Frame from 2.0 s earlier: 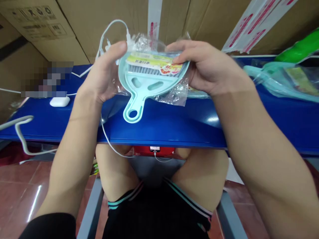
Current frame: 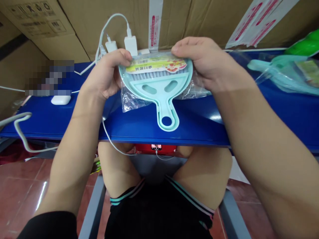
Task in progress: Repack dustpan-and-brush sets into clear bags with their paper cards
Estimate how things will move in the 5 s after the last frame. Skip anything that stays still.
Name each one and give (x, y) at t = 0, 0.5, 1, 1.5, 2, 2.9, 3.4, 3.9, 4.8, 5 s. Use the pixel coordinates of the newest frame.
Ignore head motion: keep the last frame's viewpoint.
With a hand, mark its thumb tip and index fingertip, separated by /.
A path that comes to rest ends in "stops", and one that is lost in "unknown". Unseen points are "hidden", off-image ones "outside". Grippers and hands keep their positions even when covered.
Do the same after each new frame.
light blue dustpan-and-brush set: (159, 83) (158, 85) (159, 85) (159, 84) (154, 85) (149, 120) (142, 115) (136, 110) (130, 101) (128, 102)
clear plastic bag: (158, 78) (158, 80) (159, 80) (159, 79) (155, 79) (155, 116) (148, 111) (141, 106) (134, 95) (133, 96)
yellow-green printed paper card: (156, 66) (156, 70) (157, 67) (157, 65) (152, 67) (162, 107) (155, 104) (145, 95) (136, 85) (135, 86)
right hand: (167, 51)/(176, 52) (167, 61)/(174, 47) (170, 58)/(175, 45) (171, 57)/(176, 43) (169, 60)/(173, 45) (146, 100)/(153, 107) (148, 104)/(148, 105) (154, 107)/(155, 105) (160, 92)/(172, 101) (159, 93)/(173, 102)

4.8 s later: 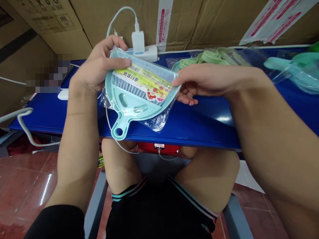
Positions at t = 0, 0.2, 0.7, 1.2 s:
right hand: (167, 88)/(180, 98) (166, 90)/(181, 100) (167, 84)/(179, 93) (159, 75)/(162, 89)

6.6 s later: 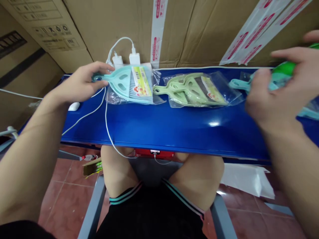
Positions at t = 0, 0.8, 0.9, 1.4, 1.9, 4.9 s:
light blue dustpan-and-brush set: (126, 82) (161, 71) (158, 71) (155, 72) (156, 72) (149, 84)
clear plastic bag: (133, 85) (165, 73) (162, 73) (160, 74) (161, 75) (152, 86)
yellow-green printed paper card: (141, 81) (175, 68) (171, 68) (170, 69) (171, 68) (165, 76)
left hand: (109, 83)/(112, 71) (140, 76)/(147, 64) (138, 78)/(144, 66) (134, 81)/(140, 67) (135, 81)/(142, 70) (134, 68)/(134, 69)
right hand: (253, 69)/(245, 63) (191, 53)/(187, 53) (189, 61)/(185, 58) (180, 68)/(175, 71) (187, 64)/(177, 70) (160, 82)/(162, 67)

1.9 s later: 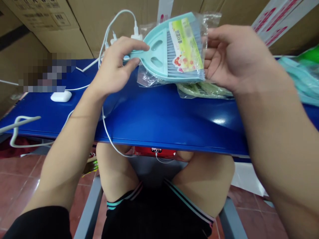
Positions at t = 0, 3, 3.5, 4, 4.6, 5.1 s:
light blue dustpan-and-brush set: (164, 52) (154, 67) (153, 72) outside (169, 47) (155, 64)
clear plastic bag: (172, 52) (161, 66) (152, 74) (137, 71) (134, 94) (134, 94)
yellow-green printed paper card: (184, 45) (176, 55) (175, 63) outside (195, 39) (177, 55)
left hand: (138, 63)/(146, 50) (138, 41)/(136, 48) unknown
right hand: (205, 41)/(192, 47) (170, 61)/(173, 43) (167, 65)/(171, 50) (250, 12)/outside (187, 49)/(193, 34) (172, 63)/(177, 47)

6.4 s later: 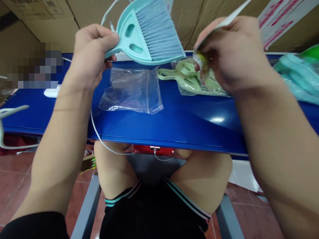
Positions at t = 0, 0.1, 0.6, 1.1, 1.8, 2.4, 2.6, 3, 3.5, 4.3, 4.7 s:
light blue dustpan-and-brush set: (141, 35) (139, 34) (135, 23) (135, 23) (137, 23) (141, 35) (142, 35) (140, 27) (157, 38) (171, 20) (167, 26)
yellow-green printed paper card: (190, 52) (191, 52) (166, 96) (170, 84) (142, 98) (135, 99) (145, 104) (164, 105) stops
left hand: (117, 40)/(113, 41) (116, 39)/(112, 40) (108, 32)/(102, 32) (110, 33)/(103, 33) (111, 33)/(105, 33) (118, 42)/(113, 43) (118, 43)/(113, 43) (116, 38)/(109, 38) (109, 17)/(120, 36) (134, 63)/(135, 71) (97, 16)/(118, 28)

